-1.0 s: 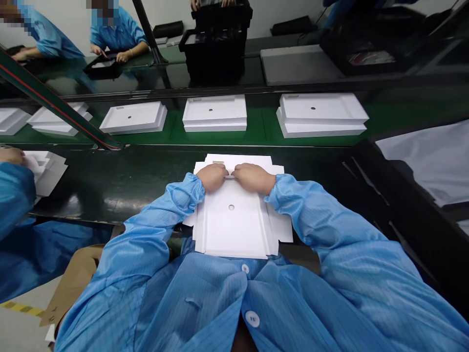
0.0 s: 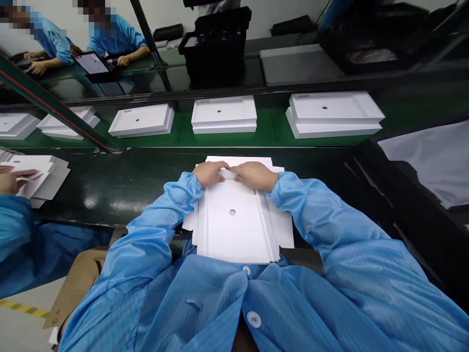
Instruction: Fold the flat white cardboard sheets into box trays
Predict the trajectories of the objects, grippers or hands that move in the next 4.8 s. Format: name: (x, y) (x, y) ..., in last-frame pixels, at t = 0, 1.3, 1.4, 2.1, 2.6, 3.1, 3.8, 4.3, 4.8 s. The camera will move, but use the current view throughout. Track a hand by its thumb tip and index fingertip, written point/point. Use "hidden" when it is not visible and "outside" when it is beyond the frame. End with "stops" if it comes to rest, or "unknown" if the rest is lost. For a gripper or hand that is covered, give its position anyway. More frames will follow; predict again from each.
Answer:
white cardboard box tray with round hole: (232, 213) (232, 213) (233, 214) (231, 213) (229, 209) (190, 194) (157, 184) (158, 178) (158, 178)
white die-cut cardboard sheet: hidden hidden hidden hidden hidden (238, 208) (238, 208) (233, 197) (236, 197)
left hand: (223, 179)/(228, 169) (225, 177)/(225, 175) (224, 178)/(225, 177) (215, 176)/(215, 175) (209, 172)/(211, 169) (151, 176)/(155, 175) (124, 189)/(123, 191) (214, 194)/(215, 177) (221, 192)/(218, 164)
right hand: (236, 178)/(229, 169) (236, 178)/(239, 177) (237, 178)/(239, 178) (238, 174)/(242, 174) (237, 164)/(239, 168) (262, 165)/(258, 162) (264, 185)/(262, 181) (258, 181)/(257, 177) (255, 182)/(257, 170)

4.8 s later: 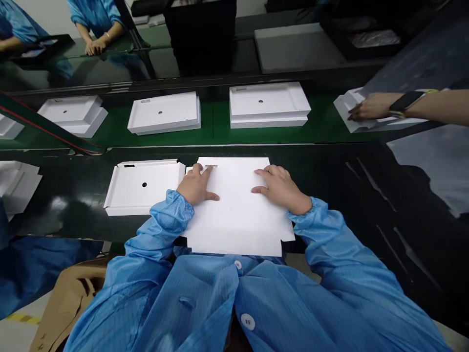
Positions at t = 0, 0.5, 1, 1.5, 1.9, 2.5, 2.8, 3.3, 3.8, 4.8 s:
white die-cut cardboard sheet: (233, 205) (237, 214) (239, 223) (241, 228) (241, 227) (240, 225) (241, 225) (241, 225) (240, 224) (239, 220)
left hand: (216, 198)/(211, 168) (205, 189)/(205, 181) (208, 196)/(213, 198) (226, 215)/(221, 203) (227, 208)/(227, 203) (228, 197)/(231, 190) (230, 201)/(230, 189) (229, 197)/(228, 190) (229, 196)/(229, 192) (225, 196)/(227, 191)
right hand: (252, 187)/(254, 173) (253, 191)/(253, 175) (260, 194)/(260, 198) (252, 211)/(253, 200) (246, 207)/(246, 202) (243, 196)/(241, 192) (244, 203)/(240, 187) (244, 197)/(240, 187) (244, 197)/(241, 193) (255, 194)/(249, 189)

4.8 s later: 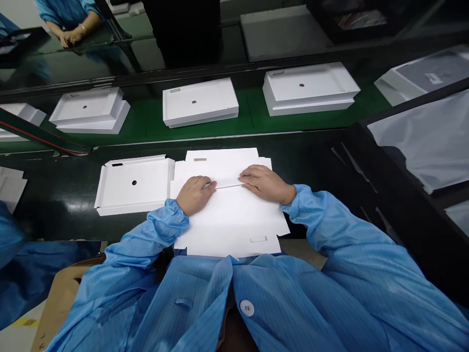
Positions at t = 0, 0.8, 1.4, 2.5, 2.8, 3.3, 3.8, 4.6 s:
white die-cut cardboard sheet: (228, 212) (228, 211) (227, 211) (227, 212) (222, 216) (222, 218) (223, 218) (227, 200)
left hand: (214, 189)/(216, 184) (213, 188)/(215, 183) (211, 189)/(214, 182) (195, 190)/(199, 185) (196, 192)/(198, 185) (197, 194)/(199, 190) (195, 192)/(198, 189) (185, 188)/(176, 167)
right hand: (243, 185)/(237, 181) (250, 184)/(246, 176) (253, 187)/(247, 176) (249, 184)/(245, 179) (204, 198)/(200, 184) (202, 194)/(197, 190) (202, 192)/(199, 191) (214, 170)/(213, 160)

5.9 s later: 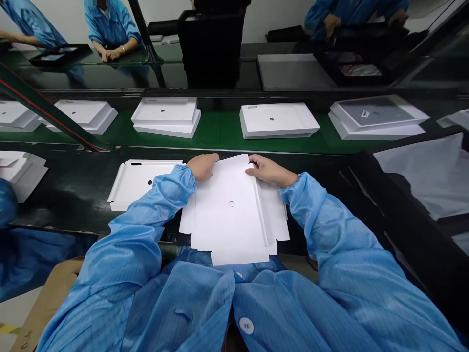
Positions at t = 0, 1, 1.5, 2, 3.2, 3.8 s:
white die-cut cardboard sheet: (232, 204) (231, 216) (232, 212) (230, 212) (231, 208) (235, 187)
left hand: (209, 173)/(216, 162) (226, 186)/(225, 179) (222, 178)/(222, 179) (222, 178)/(223, 166) (221, 174)/(221, 169) (208, 185)/(204, 170)
right hand: (245, 172)/(243, 165) (238, 186)/(235, 178) (233, 177)/(234, 179) (231, 179)/(228, 167) (240, 172)/(239, 171) (266, 158)/(264, 150)

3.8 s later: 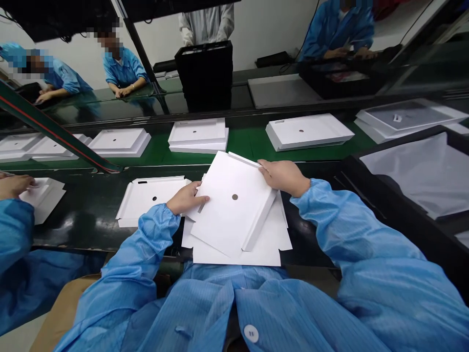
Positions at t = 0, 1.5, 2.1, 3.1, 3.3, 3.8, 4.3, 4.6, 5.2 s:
white die-cut cardboard sheet: (234, 198) (229, 232) (228, 224) (228, 227) (227, 228) (229, 226) (227, 226) stops
left hand: (208, 198)/(205, 184) (225, 217)/(226, 205) (220, 202)/(226, 200) (224, 203)/(225, 201) (223, 204)/(225, 199) (223, 204)/(226, 197) (210, 204)/(211, 195) (203, 204)/(204, 195) (198, 205)/(199, 194)
right hand: (261, 170)/(259, 162) (243, 214)/(246, 210) (241, 201)/(239, 204) (237, 203)/(236, 202) (241, 204)/(240, 198) (246, 204)/(245, 199) (254, 204)/(252, 198) (253, 205)/(250, 203) (227, 210)/(223, 196)

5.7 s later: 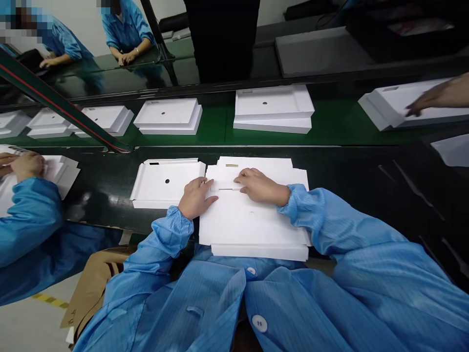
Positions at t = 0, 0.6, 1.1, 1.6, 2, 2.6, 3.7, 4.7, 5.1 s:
left hand: (214, 195)/(212, 180) (222, 196)/(224, 186) (223, 196)/(224, 188) (225, 197)/(224, 187) (226, 196)/(224, 189) (226, 197)/(224, 188) (226, 190)/(228, 188) (214, 192)/(224, 189) (208, 191)/(220, 187)
right hand: (242, 189)/(235, 183) (237, 196)/(234, 187) (238, 195)/(235, 190) (230, 196)/(235, 189) (229, 197)/(235, 189) (230, 197)/(234, 189) (228, 196)/(231, 189) (240, 192)/(240, 191) (259, 186)/(259, 190)

